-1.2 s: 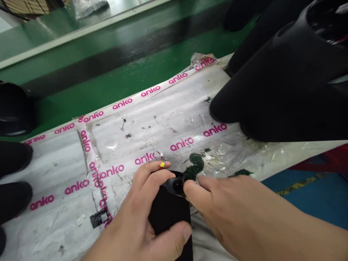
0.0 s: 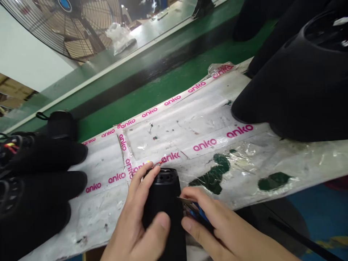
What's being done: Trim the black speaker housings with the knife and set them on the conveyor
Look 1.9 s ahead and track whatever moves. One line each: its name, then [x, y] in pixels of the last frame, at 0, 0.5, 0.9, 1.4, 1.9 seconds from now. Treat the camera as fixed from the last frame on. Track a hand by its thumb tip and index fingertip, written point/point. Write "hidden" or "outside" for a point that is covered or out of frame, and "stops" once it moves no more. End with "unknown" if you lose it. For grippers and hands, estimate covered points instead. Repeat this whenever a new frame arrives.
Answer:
black speaker housing: [165, 214] [186, 209] [192, 205] [192, 200] [194, 202]
blue utility knife: [196, 209] [215, 204] [213, 197] stops
left hand: [161, 202]/[160, 167] [204, 222]/[185, 168] [200, 216]/[195, 168] [199, 217]/[195, 169] [197, 217]/[196, 172]
right hand: [185, 215]/[171, 198] [209, 202]/[198, 181] [242, 197]/[214, 185] [245, 198]/[214, 188] [241, 197]/[214, 189]

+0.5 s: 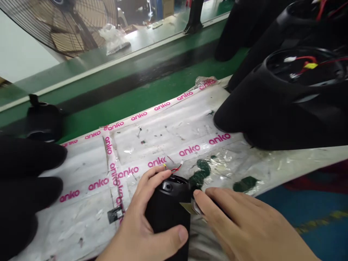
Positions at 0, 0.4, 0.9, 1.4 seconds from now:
black speaker housing: [169, 216] [174, 211] [175, 206] [177, 208]
blue utility knife: [196, 209] [195, 202] stops
left hand: [185, 228]/[169, 174] [182, 222]/[178, 173] [181, 223]/[179, 174] [179, 222]/[180, 178]
right hand: [191, 207]/[181, 186] [219, 201]/[195, 190] [222, 201]/[195, 193] [218, 201]/[195, 194]

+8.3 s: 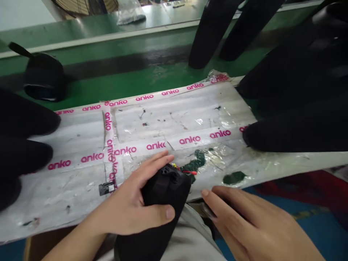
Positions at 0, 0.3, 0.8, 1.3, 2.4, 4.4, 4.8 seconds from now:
black speaker housing: [155, 214] [157, 218] [157, 215] [157, 214] [162, 214] [168, 219] [163, 214]
blue utility knife: hidden [194, 202] [194, 203] [193, 203] [193, 198] hidden [219, 205]
left hand: [177, 212]/[172, 158] [179, 214]/[178, 159] [178, 214]/[179, 159] [177, 214]/[178, 160] [180, 201]/[183, 168] [183, 198]/[180, 169] [178, 203]/[171, 160]

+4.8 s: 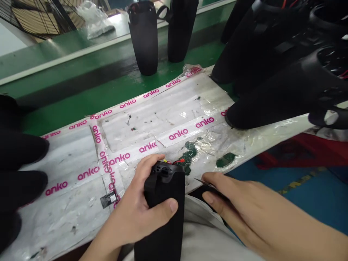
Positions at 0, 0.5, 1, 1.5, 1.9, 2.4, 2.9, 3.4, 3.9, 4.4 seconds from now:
black speaker housing: [162, 212] [139, 206] [163, 201] [173, 195] [172, 193] [172, 198] [156, 202] [146, 203] [166, 195] [165, 188]
blue utility knife: [212, 190] [171, 188] [184, 184] [189, 183] [197, 181] [191, 175] [225, 178] [195, 189] [190, 187] [186, 183]
left hand: [175, 197]/[162, 158] [145, 196]/[133, 161] [173, 209]/[154, 158] [176, 207]/[170, 157] [177, 203]/[171, 159] [178, 196]/[168, 159] [153, 192]/[141, 159] [162, 200]/[142, 157] [166, 194]/[159, 152] [172, 191]/[163, 155]
right hand: [204, 193]/[193, 182] [156, 203]/[151, 169] [192, 185]/[180, 178] [208, 184]/[187, 177] [211, 189]/[189, 174] [212, 190]/[196, 184] [219, 182]/[208, 171] [199, 185]/[182, 180] [200, 182]/[182, 176] [201, 180]/[184, 175]

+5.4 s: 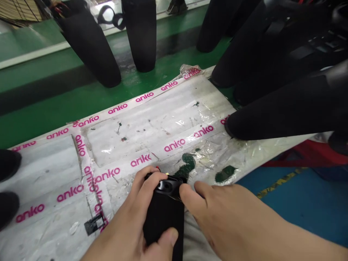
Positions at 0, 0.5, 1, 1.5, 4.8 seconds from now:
black speaker housing: [164, 217] [173, 233] [163, 230] [124, 230] [178, 217]
blue utility knife: [190, 194] [204, 207] [206, 217] [168, 219] [210, 211]
left hand: [161, 226]/[162, 176] [170, 220]/[175, 184] [167, 218]/[162, 181] [126, 219]/[112, 177] [182, 221]/[180, 179]
right hand: [208, 215]/[185, 201] [240, 239]/[206, 217] [210, 218]/[190, 204] [159, 223]/[149, 197] [222, 206]/[201, 199]

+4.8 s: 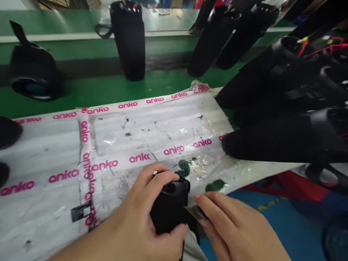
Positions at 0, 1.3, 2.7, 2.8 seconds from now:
black speaker housing: [170, 214] [175, 207] [173, 212] [175, 212]
blue utility knife: [200, 213] [195, 204] [212, 204] [213, 204]
left hand: [171, 220]/[178, 179] [176, 217]/[191, 182] [177, 209]/[186, 180] [178, 217]/[185, 181]
right hand: [212, 210]/[193, 202] [212, 200]/[194, 193] unknown

